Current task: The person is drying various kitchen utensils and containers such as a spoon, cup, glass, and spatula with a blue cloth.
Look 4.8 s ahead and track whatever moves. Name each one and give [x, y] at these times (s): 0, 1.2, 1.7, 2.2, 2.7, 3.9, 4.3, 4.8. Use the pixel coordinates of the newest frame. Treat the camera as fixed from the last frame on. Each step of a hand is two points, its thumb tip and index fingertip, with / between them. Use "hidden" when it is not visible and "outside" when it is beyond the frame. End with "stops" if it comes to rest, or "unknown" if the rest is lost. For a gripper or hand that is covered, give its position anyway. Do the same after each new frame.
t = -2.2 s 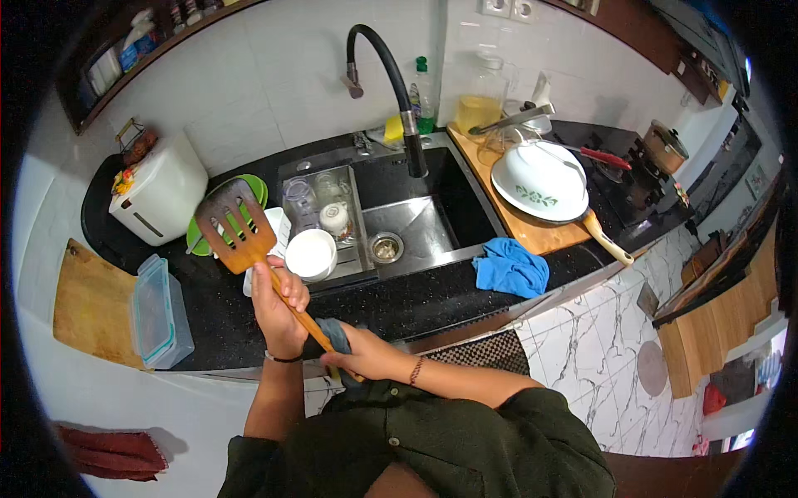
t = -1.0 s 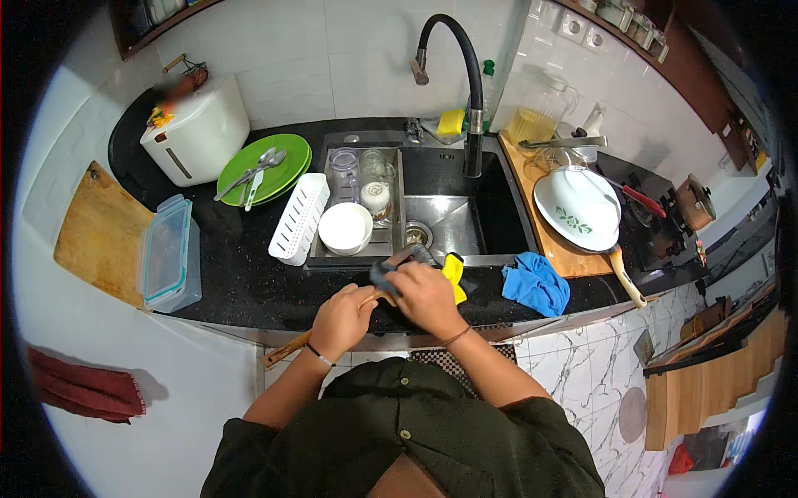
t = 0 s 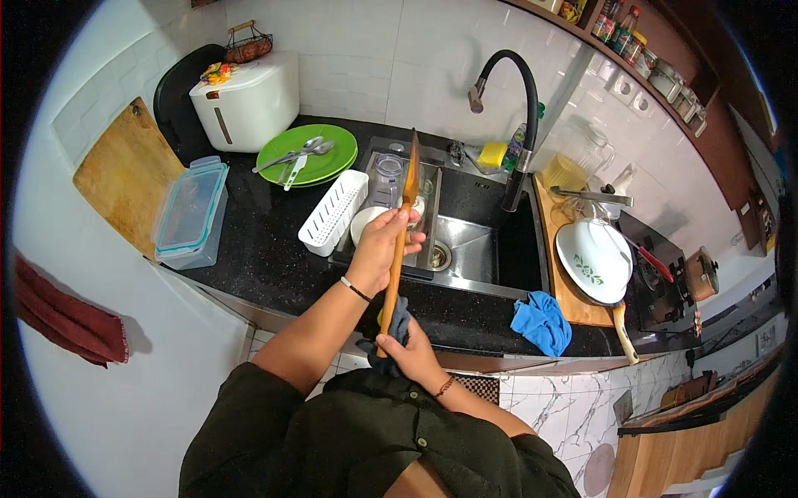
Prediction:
wooden slotted spatula: [400, 239] [434, 205] [428, 210] [427, 211] [425, 210] [424, 217] stops
gray and yellow cloth: [391, 334] [426, 300] [432, 294] [440, 301] [444, 303] [450, 301] [469, 298] [521, 312]
clear plastic lid with teal rim: [191, 207] [191, 207] [191, 207] [199, 209] [202, 209] [180, 216] [181, 208] [324, 180]
left hand: [404, 213]/[415, 215] [326, 278]/[331, 265] [179, 270]/[174, 264] [162, 237]/[161, 245] [166, 233]/[163, 243] [142, 233]/[146, 233] [136, 222]/[142, 225] [268, 152]/[270, 154]
right hand: [379, 335]/[386, 316] [438, 246]/[436, 249] [427, 250]/[433, 249] [426, 254]/[440, 249] [428, 264]/[437, 261] [452, 261]/[455, 257] [479, 261]/[480, 257] [523, 293]/[522, 284]

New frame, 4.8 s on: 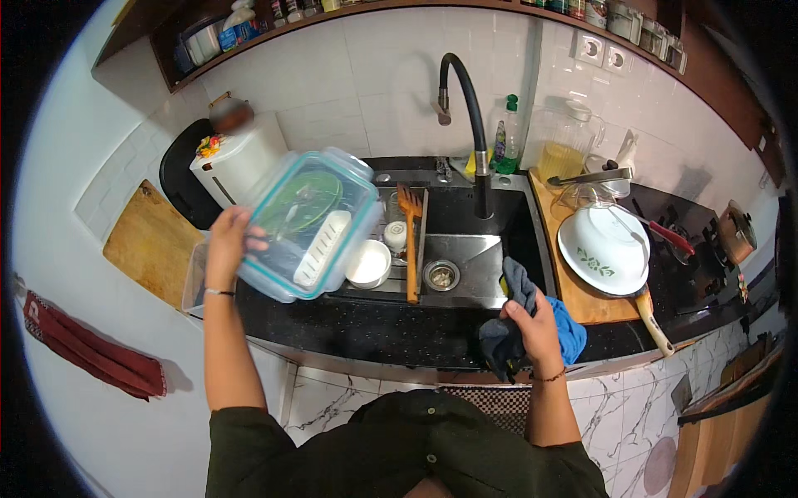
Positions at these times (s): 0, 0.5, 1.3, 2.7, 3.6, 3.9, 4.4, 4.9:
gray and yellow cloth: [509, 324] [527, 337] [554, 296] [455, 327] [453, 263] [484, 260] [485, 285] [463, 297]
clear plastic lid with teal rim: [307, 225] [386, 247] [463, 318] [474, 305] stops
left hand: [245, 214]/[250, 214] [339, 233]/[339, 231] [415, 315]/[418, 314] [428, 311]/[429, 308] [428, 315]/[431, 317] [429, 312]/[432, 316] stops
right hand: [505, 303]/[507, 293] [539, 320]/[519, 317] [598, 257]/[550, 257] [471, 352]/[464, 335] [464, 288]/[453, 266] [486, 288]/[481, 263] [483, 324]/[473, 300] [473, 333]/[461, 310]

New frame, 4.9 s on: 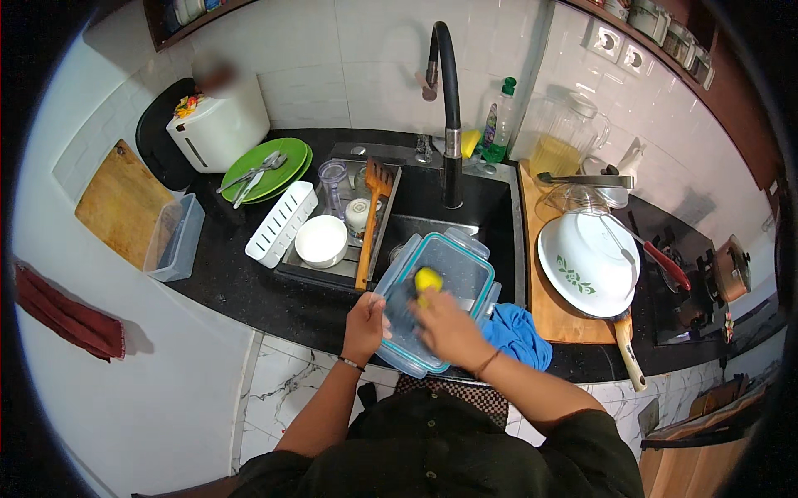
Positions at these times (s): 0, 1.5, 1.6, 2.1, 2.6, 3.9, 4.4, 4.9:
gray and yellow cloth: [421, 291] [422, 348] [436, 320] [426, 330] [427, 337] [469, 263] [403, 239] [414, 254]
clear plastic lid with teal rim: [434, 301] [435, 294] [433, 297] [435, 298] [436, 309] [372, 282] [361, 300] [346, 286]
left hand: [381, 299]/[382, 302] [381, 296]/[382, 303] [383, 297]/[384, 304] [381, 299]/[382, 294] [386, 305]/[378, 290] [340, 330]/[332, 308] [338, 352]/[324, 321] [317, 345]/[305, 314]
right hand: [428, 332]/[417, 306] [445, 360]/[434, 350] [452, 344]/[445, 335] [431, 376]/[427, 347] [439, 375]/[436, 350] [460, 286]/[474, 256] [385, 289]/[380, 254] [402, 299]/[399, 264]

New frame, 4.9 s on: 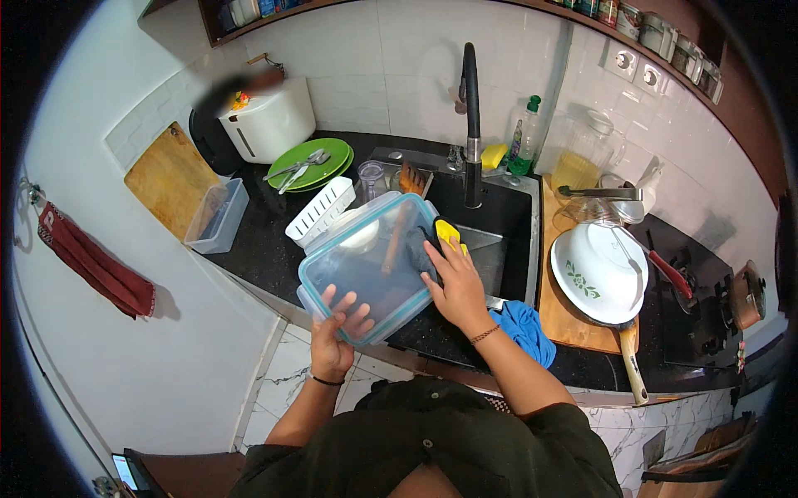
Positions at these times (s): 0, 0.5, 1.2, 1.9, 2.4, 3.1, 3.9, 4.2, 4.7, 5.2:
gray and yellow cloth: [434, 244] [422, 215] [407, 289] [359, 249] [316, 270] [356, 209] [360, 226] [352, 231] [391, 248] [347, 305]
clear plastic lid with teal rim: [373, 268] [380, 277] [330, 242] [339, 200] [325, 222] [327, 238] [336, 254] [331, 247] [302, 222] [320, 231]
left hand: [340, 315]/[332, 288] [345, 321]/[342, 291] [281, 277]/[287, 252] [270, 245]/[302, 211] [298, 259]/[309, 229] [292, 281]/[306, 250] [302, 289]/[314, 256] [296, 284]/[307, 256] [268, 261]/[274, 238] [283, 263]/[293, 261]
right hand: [420, 283]/[420, 251] [405, 249]/[410, 216] [406, 244]/[417, 237] [362, 266]/[360, 243] [317, 304]/[313, 263] [337, 237]/[340, 197] [327, 246]/[330, 203] [330, 265]/[319, 221] [370, 253]/[387, 241] [346, 263]/[351, 263]

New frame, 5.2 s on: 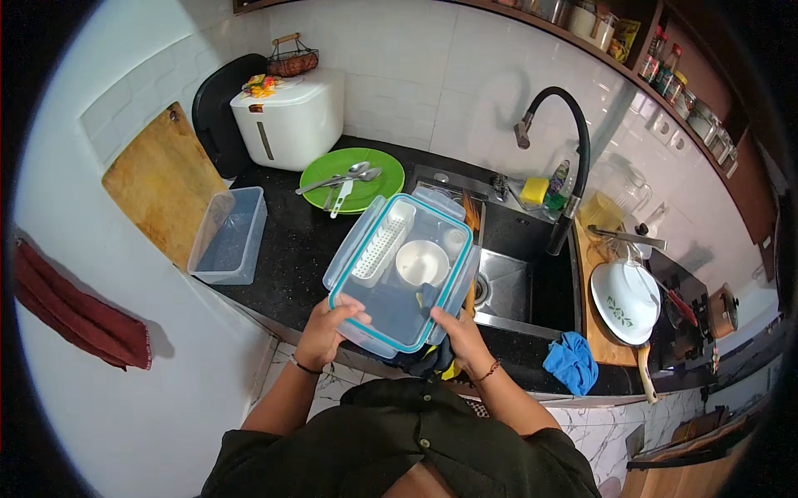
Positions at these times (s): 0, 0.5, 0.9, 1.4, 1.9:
gray and yellow cloth: [431, 351] [438, 332] [447, 333] [439, 332] [424, 335]
clear plastic lid with teal rim: [403, 271] [343, 183] stops
left hand: [352, 308]/[359, 303] [319, 205]/[322, 204] [324, 200]/[329, 203] [313, 198]/[332, 217] [262, 272]/[240, 248]
right hand: [433, 309]/[426, 303] [448, 309]/[431, 307] [458, 310]/[441, 308] [447, 311]/[434, 307] [430, 318]/[417, 313]

